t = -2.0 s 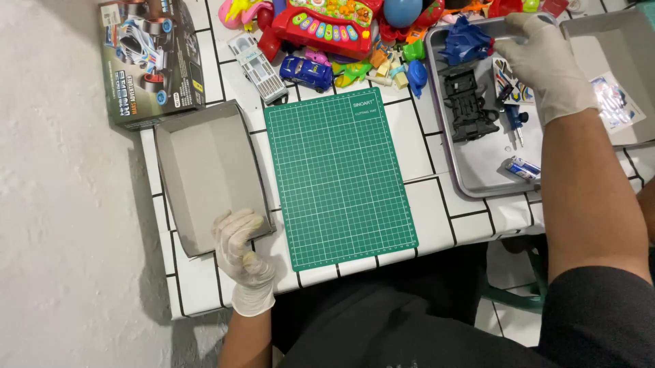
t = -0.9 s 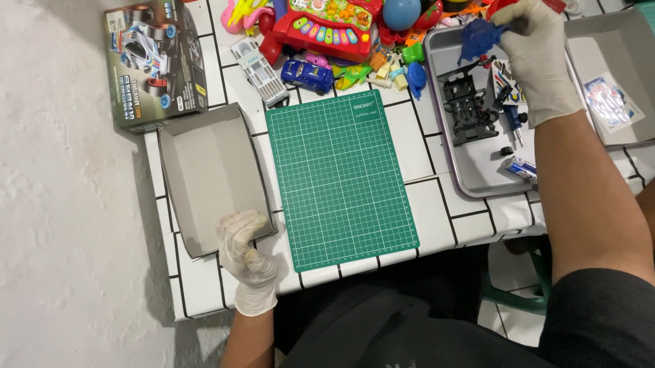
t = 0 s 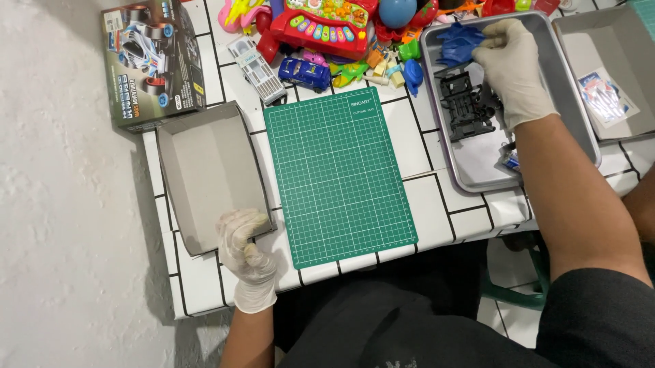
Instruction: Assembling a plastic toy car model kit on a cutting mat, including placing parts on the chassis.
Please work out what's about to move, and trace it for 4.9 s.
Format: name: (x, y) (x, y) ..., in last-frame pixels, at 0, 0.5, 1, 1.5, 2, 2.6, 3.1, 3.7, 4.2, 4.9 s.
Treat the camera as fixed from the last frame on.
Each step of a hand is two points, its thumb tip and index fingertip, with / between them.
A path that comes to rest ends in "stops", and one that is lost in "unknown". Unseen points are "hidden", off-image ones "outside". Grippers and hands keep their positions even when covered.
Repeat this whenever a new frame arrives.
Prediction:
black plastic car chassis: (466, 104) (466, 104) (458, 96) (466, 86) (496, 76) (356, 184) (337, 186) stops
left hand: (250, 257)/(262, 224) (247, 256)/(262, 225) (246, 254)/(263, 225) (246, 257)/(262, 225) (251, 261)/(264, 225) (351, 238)/(327, 175) (341, 229)/(325, 178) (344, 227)/(325, 180) stops
right hand: (480, 52)/(483, 32) (464, 111)/(479, 122) (462, 117)/(472, 102) (489, 104)/(486, 91) (521, 97)/(542, 67) (351, 167)/(342, 139) (346, 172)/(340, 138) (353, 228)/(348, 174) stops

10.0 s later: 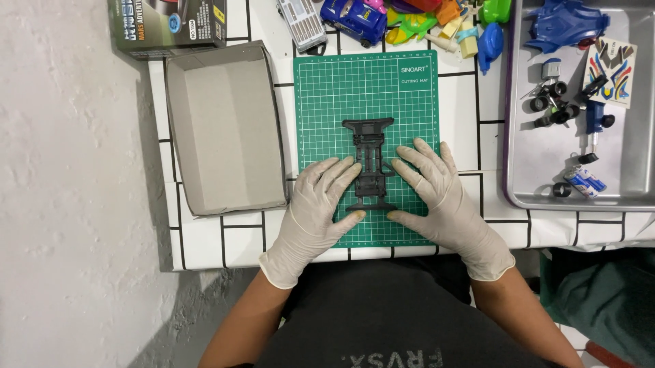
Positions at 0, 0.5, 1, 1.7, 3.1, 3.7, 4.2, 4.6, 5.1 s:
right hand: (386, 219)/(389, 162) (385, 220)/(389, 162) (385, 218)/(390, 164) (384, 220)/(390, 164) (391, 205)/(398, 162) stops

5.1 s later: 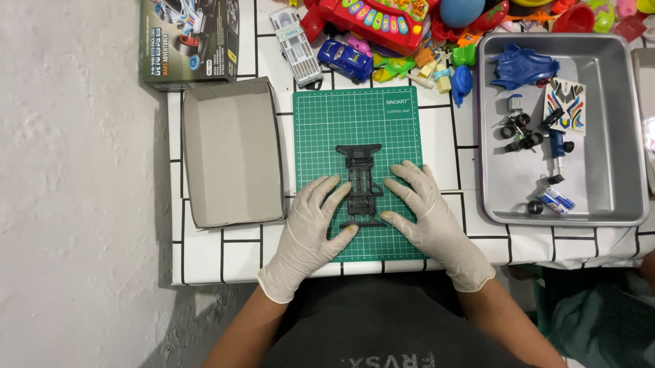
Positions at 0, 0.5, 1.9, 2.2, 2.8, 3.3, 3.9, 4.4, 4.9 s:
black plastic car chassis: (360, 186) (360, 186) (359, 187) (349, 186) (343, 185) (345, 186) (344, 178) stops
left hand: (358, 228)/(350, 185) (357, 228)/(350, 185) (356, 232)/(351, 184) (350, 230)/(344, 184) (349, 230)/(342, 183) (354, 232)/(345, 182) (485, 151)/(498, 104) (498, 118)/(509, 75) (511, 104)/(519, 62)
right hand: (381, 217)/(384, 182) (381, 217)/(385, 182) (371, 224)/(377, 185) (363, 237)/(366, 184) (359, 233)/(360, 182) (362, 235)/(370, 182) (536, 92)/(532, 73) (518, 93)/(516, 82) (521, 94)/(511, 76)

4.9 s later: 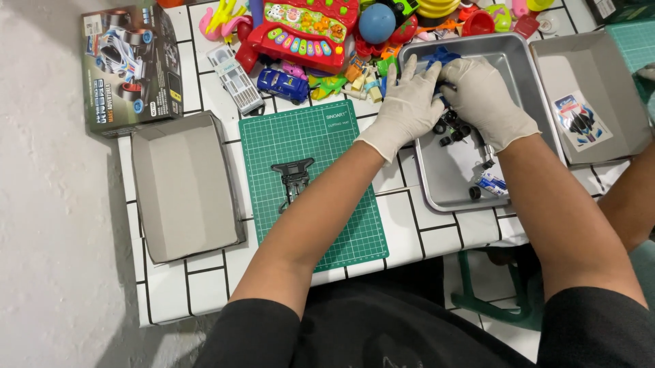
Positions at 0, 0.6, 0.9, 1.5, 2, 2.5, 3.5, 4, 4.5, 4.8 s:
blue plastic car body shell: (442, 61) (467, 52) (433, 81) (337, 153) (338, 180) (339, 175) (343, 174) (335, 169) (342, 180) (346, 184)
left hand: (438, 100)/(437, 63) (463, 89)/(457, 35) (409, 99)/(404, 84) (339, 141)/(338, 129) (343, 169)/(340, 150) (336, 170)/(333, 159) (351, 181)/(343, 163) (340, 172)/(331, 154) (349, 180)/(341, 151) (327, 170)/(317, 139)
right hand: (447, 90)/(435, 76) (463, 71)/(467, 54) (442, 102)/(460, 86) (363, 205)/(387, 134) (348, 216)/(354, 166) (360, 203)/(366, 198) (369, 192)/(372, 197) (352, 215)/(363, 172) (346, 215)/(355, 167) (346, 218)/(367, 161)

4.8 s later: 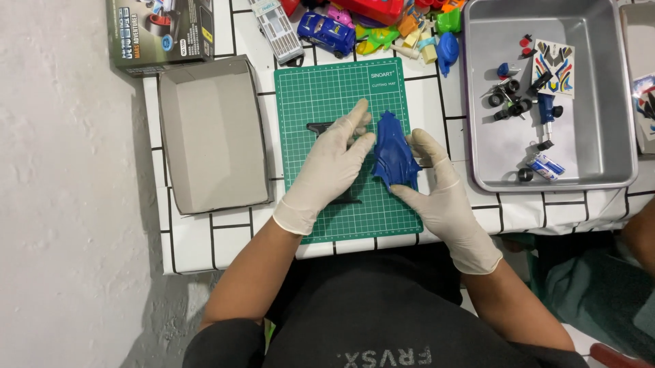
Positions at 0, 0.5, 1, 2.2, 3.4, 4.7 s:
left hand: (374, 136)/(364, 101) (356, 181)/(357, 113) (351, 197)/(344, 121) (350, 197)/(345, 128) (348, 201)/(347, 128) (362, 174)/(365, 150)
right hand: (386, 191)/(417, 130) (380, 189)/(399, 136) (382, 193)/(400, 139) (380, 188)/(391, 141) (377, 187)/(389, 141) (520, 83)/(518, 61)

